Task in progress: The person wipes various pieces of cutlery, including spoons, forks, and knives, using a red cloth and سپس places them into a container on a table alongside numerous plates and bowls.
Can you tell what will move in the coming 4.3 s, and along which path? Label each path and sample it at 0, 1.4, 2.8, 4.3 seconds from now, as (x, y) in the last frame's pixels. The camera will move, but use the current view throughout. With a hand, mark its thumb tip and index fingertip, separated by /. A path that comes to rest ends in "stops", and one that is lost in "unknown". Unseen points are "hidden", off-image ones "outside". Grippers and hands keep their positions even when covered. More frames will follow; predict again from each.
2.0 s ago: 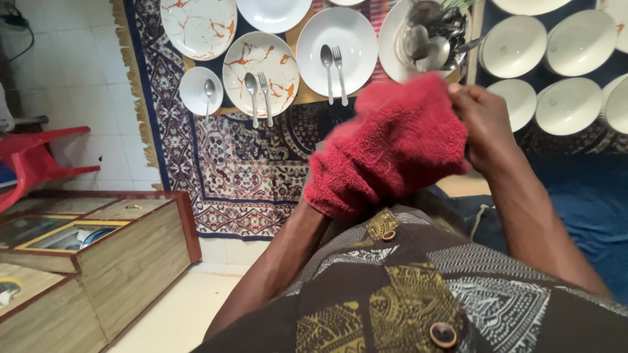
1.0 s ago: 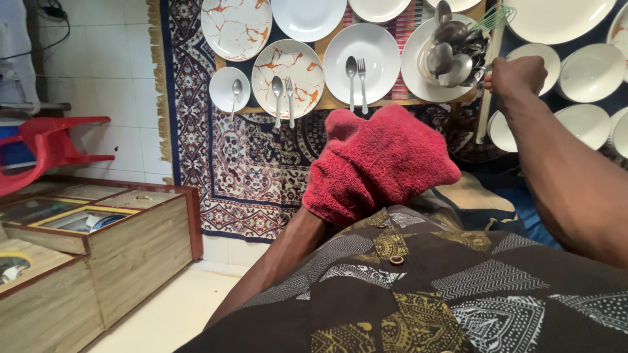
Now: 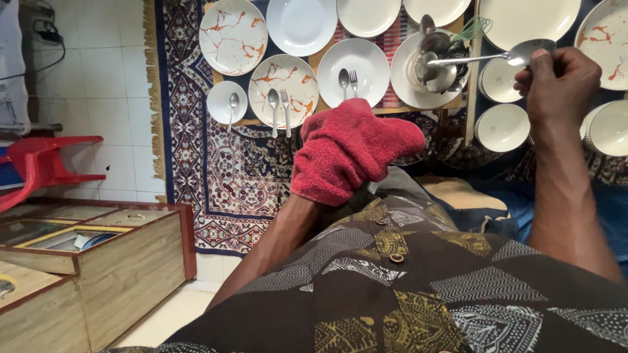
red cloth: (348, 149) (346, 125) (125, 212) (29, 54)
steel tablespoon: (496, 57) (374, 95) (184, 197) (36, 59)
left hand: (384, 142)/(379, 120) (376, 126)/(374, 117) (162, 201)/(142, 192) (58, 63)/(50, 49)
right hand: (539, 56)/(527, 69) (392, 135)/(398, 149) (208, 223)/(221, 246) (50, 78)/(52, 95)

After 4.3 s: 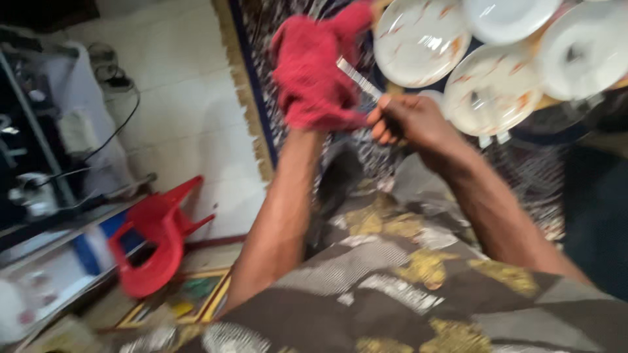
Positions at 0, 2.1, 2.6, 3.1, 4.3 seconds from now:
red cloth: (314, 71) (360, 75) (358, 78) (348, 81) (344, 77)
steel tablespoon: (353, 75) (380, 74) (356, 84) (362, 75) (342, 106)
left hand: (352, 73)/(343, 55) (339, 56)/(351, 57) (347, 58)/(345, 56) (342, 56)/(338, 57) (334, 80)/(335, 68)
right hand: (383, 98)/(373, 121) (380, 74)/(372, 81) (353, 99)/(351, 107) (368, 97)/(363, 104) (362, 77)/(366, 86)

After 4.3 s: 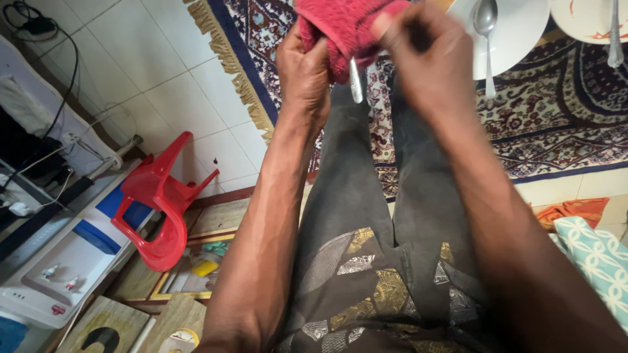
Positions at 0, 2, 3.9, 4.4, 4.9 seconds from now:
red cloth: (345, 31) (362, 61) (353, 66) (443, 53) hidden
left hand: (331, 36)/(327, 12) (355, 87)/(358, 69) (348, 94)/(350, 77) (423, 97)/(429, 71) outside

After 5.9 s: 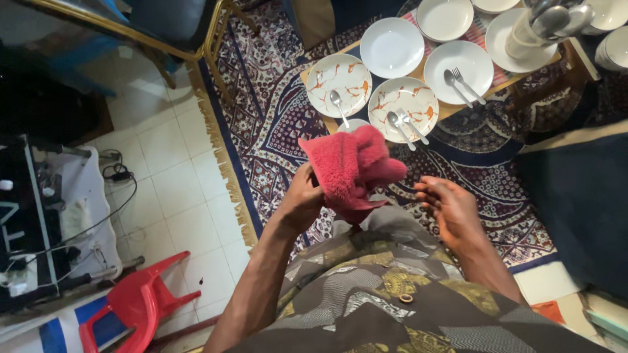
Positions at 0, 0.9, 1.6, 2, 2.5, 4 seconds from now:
red cloth: (351, 170) (408, 148) (487, 123) (515, 89) (508, 61) (493, 65)
left hand: (336, 176)/(343, 158) (385, 129)/(401, 125) (411, 88)/(466, 82) (417, 55)/(461, 48) (422, 54)/(457, 50) (445, 75)/(456, 66)
right hand: (429, 182)/(422, 181) (537, 164)/(523, 163) outside/(578, 100) outside/(593, 60) (591, 19)/(585, 20) outside

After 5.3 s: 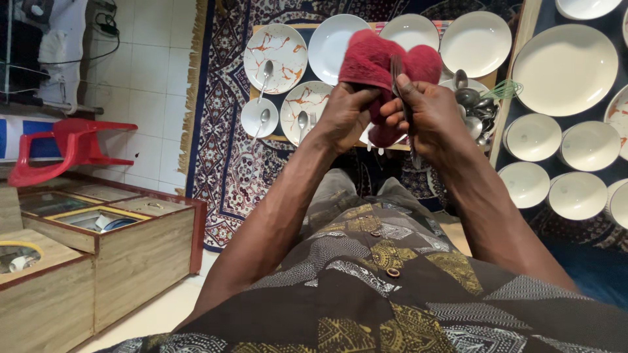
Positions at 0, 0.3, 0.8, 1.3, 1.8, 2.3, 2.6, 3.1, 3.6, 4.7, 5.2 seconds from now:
red cloth: (383, 71) (377, 92) (366, 72) (378, 83) (370, 68) (378, 73) (368, 72) (385, 70) (381, 89) (397, 120) (367, 102)
steel fork: (404, 103) (390, 88) (380, 75) (384, 97) (377, 92) (380, 97) (380, 83) (394, 65) (387, 86) (435, 60) (407, 82)
left hand: (375, 86)/(383, 77) (379, 94)/(384, 90) (374, 78)/(373, 69) (369, 67)/(365, 59) (358, 45)/(363, 49) (368, 50)/(360, 46) (352, 35)/(361, 52) (345, 56)/(366, 49) (378, 74)/(378, 68) (394, 113)/(398, 106) (372, 93)/(374, 82)
right hand: (403, 77)/(394, 93) (390, 75)/(395, 102) (388, 106)/(380, 124) (387, 114)/(382, 136) (381, 108)/(372, 132) (382, 105)/(375, 130) (388, 100)/(378, 125) (401, 90)/(386, 109) (413, 65)/(409, 78) (471, 21)/(461, 29) (396, 88)/(407, 84)

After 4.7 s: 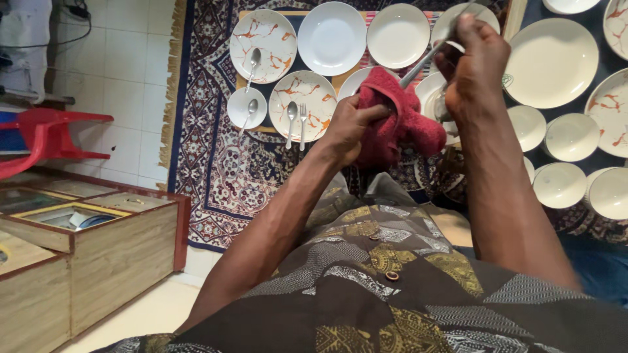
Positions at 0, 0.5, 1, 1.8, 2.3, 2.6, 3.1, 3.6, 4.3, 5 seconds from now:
red cloth: (392, 116) (363, 96) (343, 83) (329, 98) (288, 105) (300, 126) (294, 105) (284, 97) (303, 98) (296, 104)
steel fork: (432, 54) (404, 76) (372, 102) (327, 84) (330, 92) (309, 109) (303, 115) (294, 127) (296, 120) (301, 114)
left hand: (389, 108)/(394, 100) (368, 87)/(369, 76) (330, 69)/(328, 58) (308, 93)/(308, 84) (285, 112)/(295, 100) (303, 129)/(301, 107) (303, 116)/(295, 101) (279, 98)/(266, 82) (290, 108)/(290, 96) (285, 103)/(280, 88)
right hand: (469, 14)/(458, 23) (392, 82)/(403, 79) (384, 122)/(391, 133) (333, 100)/(330, 109) (331, 110)/(331, 107) (310, 128)/(312, 120) (304, 136)/(305, 129) (302, 146)/(301, 137) (309, 133)/(298, 134) (314, 140)/(305, 145)

